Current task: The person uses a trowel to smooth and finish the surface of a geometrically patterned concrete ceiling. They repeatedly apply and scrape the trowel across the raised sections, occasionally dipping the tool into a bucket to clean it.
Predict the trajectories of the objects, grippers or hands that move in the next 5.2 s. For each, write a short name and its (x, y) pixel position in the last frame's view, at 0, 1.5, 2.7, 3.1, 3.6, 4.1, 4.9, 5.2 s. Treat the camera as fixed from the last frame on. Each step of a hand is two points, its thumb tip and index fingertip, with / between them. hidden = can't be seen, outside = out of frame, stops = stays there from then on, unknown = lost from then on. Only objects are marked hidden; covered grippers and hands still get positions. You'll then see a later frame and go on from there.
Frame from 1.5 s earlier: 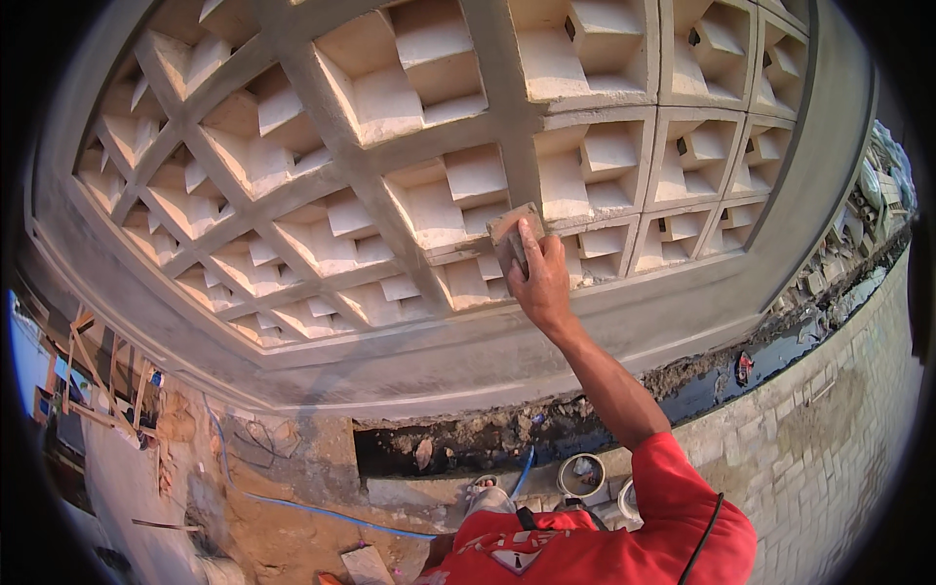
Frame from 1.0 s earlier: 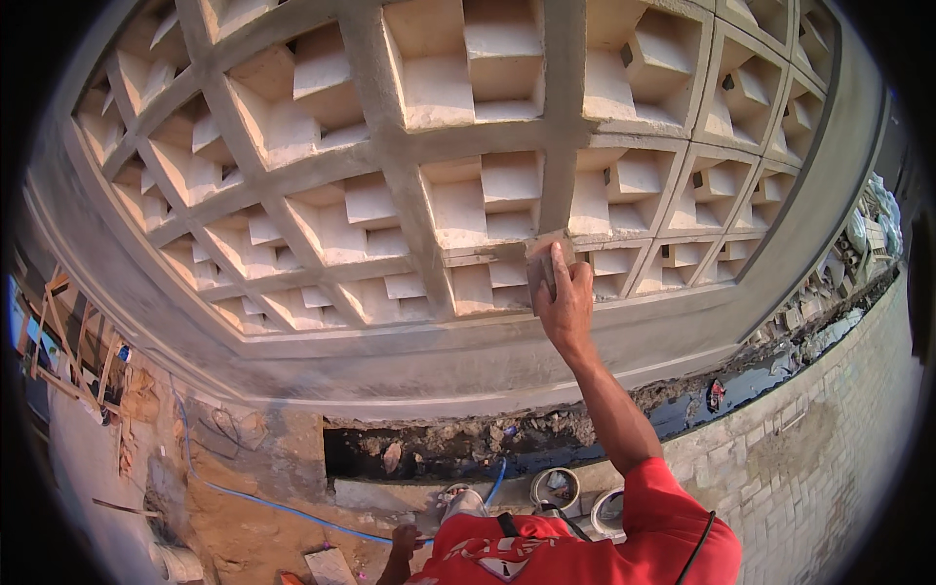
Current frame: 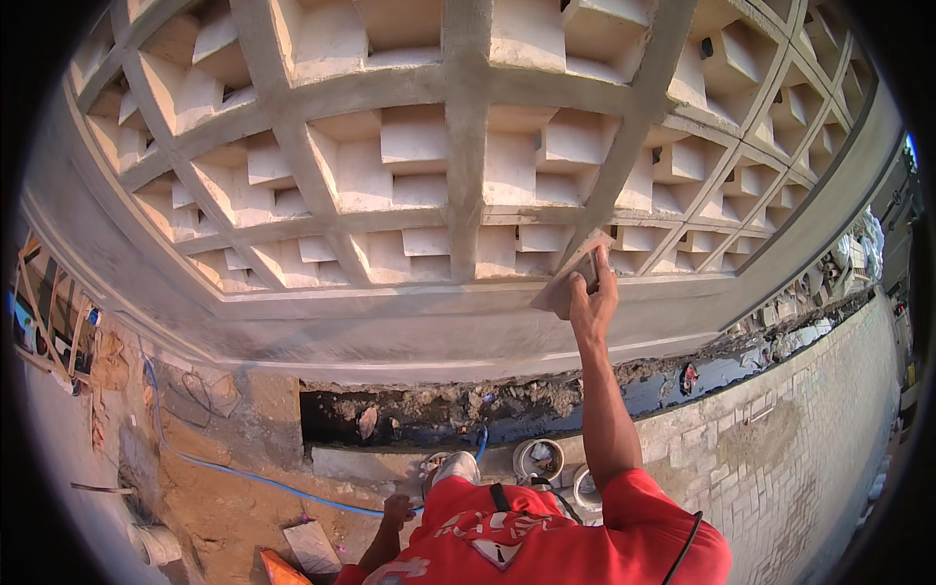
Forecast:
rectangular steel finishing trowel with wooden handle: (576, 273) (548, 467) (588, 493) (582, 493) (583, 495) (606, 515) (550, 371) (517, 282)
left hand: (408, 496)/(408, 496) (454, 516)/(450, 509) (456, 508)/(452, 504) (458, 511)/(456, 506) (460, 504)/(455, 499) (466, 503)/(461, 497) (367, 455)/(361, 447) (329, 463)/(331, 463)
right hand: (579, 277)/(602, 248) (546, 472)/(549, 474) (598, 491)/(595, 490) (589, 490)/(586, 489) (592, 492)/(588, 492) (619, 512)/(608, 508) (566, 380)/(557, 342) (526, 292)/(541, 258)

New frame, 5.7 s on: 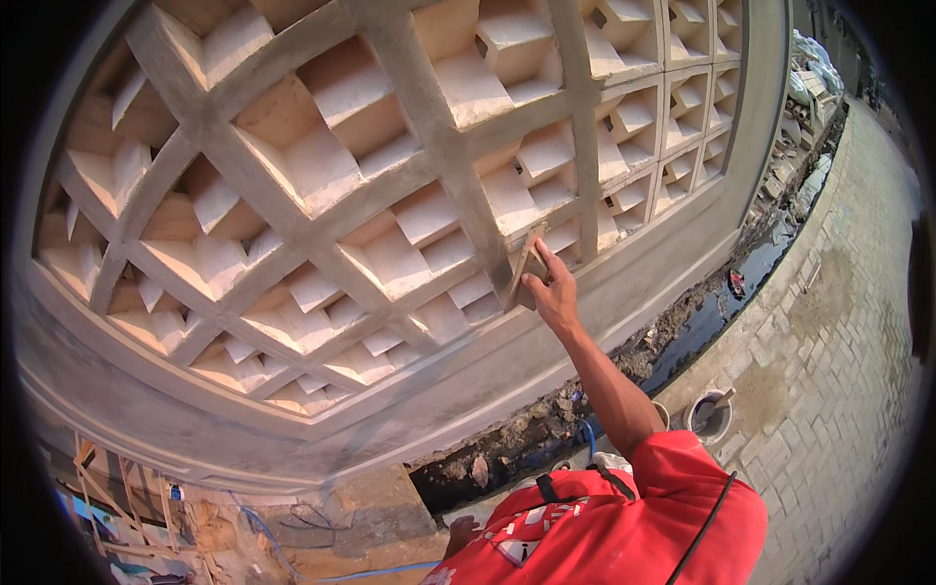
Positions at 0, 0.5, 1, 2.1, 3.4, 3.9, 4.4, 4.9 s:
rectangular steel finishing trowel with wooden handle: (525, 268) (493, 303) (489, 281) (504, 272) (491, 305) (501, 300) (498, 293) (481, 306)
right hand: (527, 278)/(540, 242) (500, 310)/(511, 274) (495, 277)/(508, 249) (511, 271)/(525, 249) (500, 302)/(509, 274) (510, 297)/(520, 272) (509, 291)/(518, 264) (490, 304)/(500, 276)

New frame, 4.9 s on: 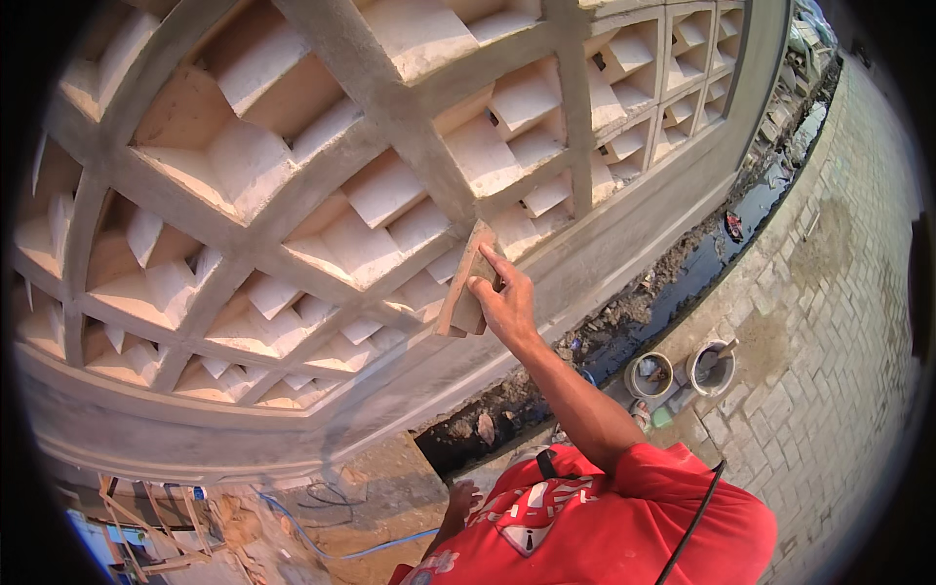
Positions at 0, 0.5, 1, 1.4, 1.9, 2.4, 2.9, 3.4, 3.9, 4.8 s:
rectangular steel finishing trowel with wooden handle: (468, 281) (503, 291) (552, 227) (533, 229) (523, 230) (564, 257) (532, 227) (528, 216) (549, 235) (634, 362)
left hand: (471, 481)/(473, 479) (476, 483)/(476, 480) (467, 480)/(469, 479) (469, 489)/(472, 488) (471, 489)/(474, 488) (478, 486)/(480, 485) (479, 488)/(481, 487) (477, 489)/(478, 488) (478, 485)/(479, 484) (497, 456)/(496, 453)
right hand: (478, 279)/(488, 245) (514, 286)/(510, 253) (561, 210)/(554, 201) (543, 212)/(534, 206) (531, 211)/(526, 209) (569, 243)/(557, 232) (536, 204)/(528, 201) (534, 203)/(520, 193) (554, 224)/(539, 212) (641, 354)/(637, 348)

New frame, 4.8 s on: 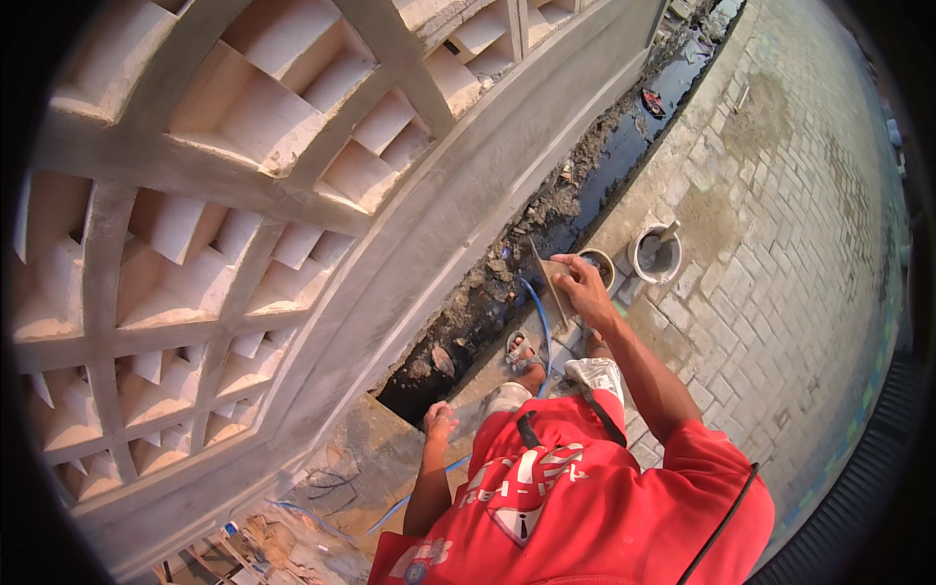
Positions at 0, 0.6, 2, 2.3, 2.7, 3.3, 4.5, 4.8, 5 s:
rectangular steel finishing trowel with wooden handle: (553, 284) (617, 297) (568, 264) (433, 219) (367, 189) (297, 231) (325, 252) (322, 204) (330, 239)
left hand: (447, 407)/(445, 402) (542, 400)/(537, 395) (511, 396)/(505, 389) (474, 424)/(471, 420) (426, 425)/(426, 422) (426, 423)/(428, 422) (421, 421)/(423, 419) stops
right hand: (558, 274)/(552, 266) (626, 289)/(620, 289) (588, 258)/(556, 247) (456, 212)/(431, 179) (374, 197)/(379, 152) (300, 249)/(318, 191) (331, 259)/(340, 207) (326, 208)/(344, 160) (336, 247)/(345, 198)

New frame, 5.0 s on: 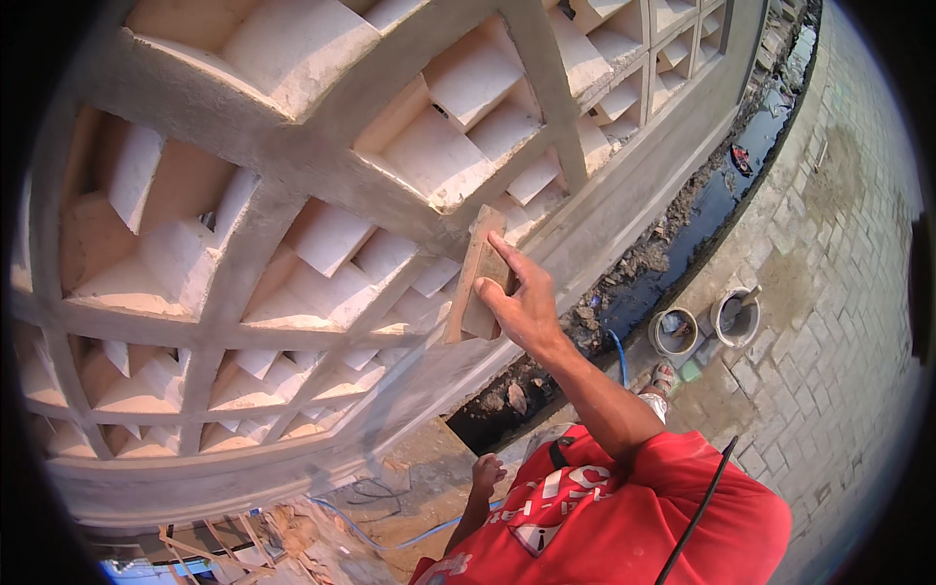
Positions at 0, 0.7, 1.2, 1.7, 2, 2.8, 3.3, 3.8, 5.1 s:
rectangular steel finishing trowel with wooden handle: (478, 275) (510, 203) (515, 207) (554, 207) (480, 235) (470, 282) (473, 283) (447, 313) (541, 233)
right hand: (486, 285)/(495, 239) (523, 205)/(539, 168) (522, 216)/(537, 178) (562, 208)/(570, 169) (495, 239)/(507, 196) (481, 283)/(491, 237) (482, 290)/(493, 246) (456, 320)/(457, 275) (559, 231)/(542, 199)

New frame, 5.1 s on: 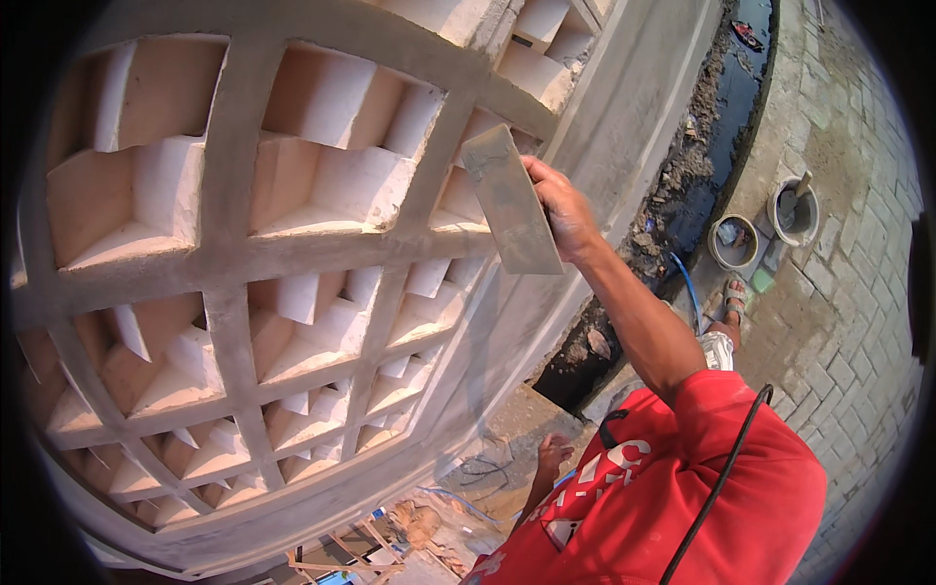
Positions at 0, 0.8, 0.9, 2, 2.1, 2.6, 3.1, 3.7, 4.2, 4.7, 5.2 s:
rectangular steel finishing trowel with wooden handle: (510, 202) (467, 229) (465, 228) (505, 189) (501, 200) (497, 228) (502, 246) (496, 264) (471, 285) (511, 252) (517, 274)
left hand: (561, 438)/(561, 434) (553, 436)/(552, 432) (553, 436)/(553, 432) (551, 428)/(556, 427) (552, 429)/(557, 428) (557, 430)/(559, 427) (559, 430)/(561, 427) (558, 433)/(558, 429) (561, 436)/(559, 428) (561, 434)/(561, 430) (569, 420)/(569, 416)
right hand: (529, 192)/(499, 164) (488, 214)/(474, 183) (489, 213)/(474, 183) (523, 182)/(491, 158) (521, 194)/(488, 170) (518, 228)/(485, 203) (511, 226)/(480, 214) (508, 235)/(482, 235) (486, 261)/(457, 253) (520, 238)/(482, 230) (542, 250)/(508, 243)

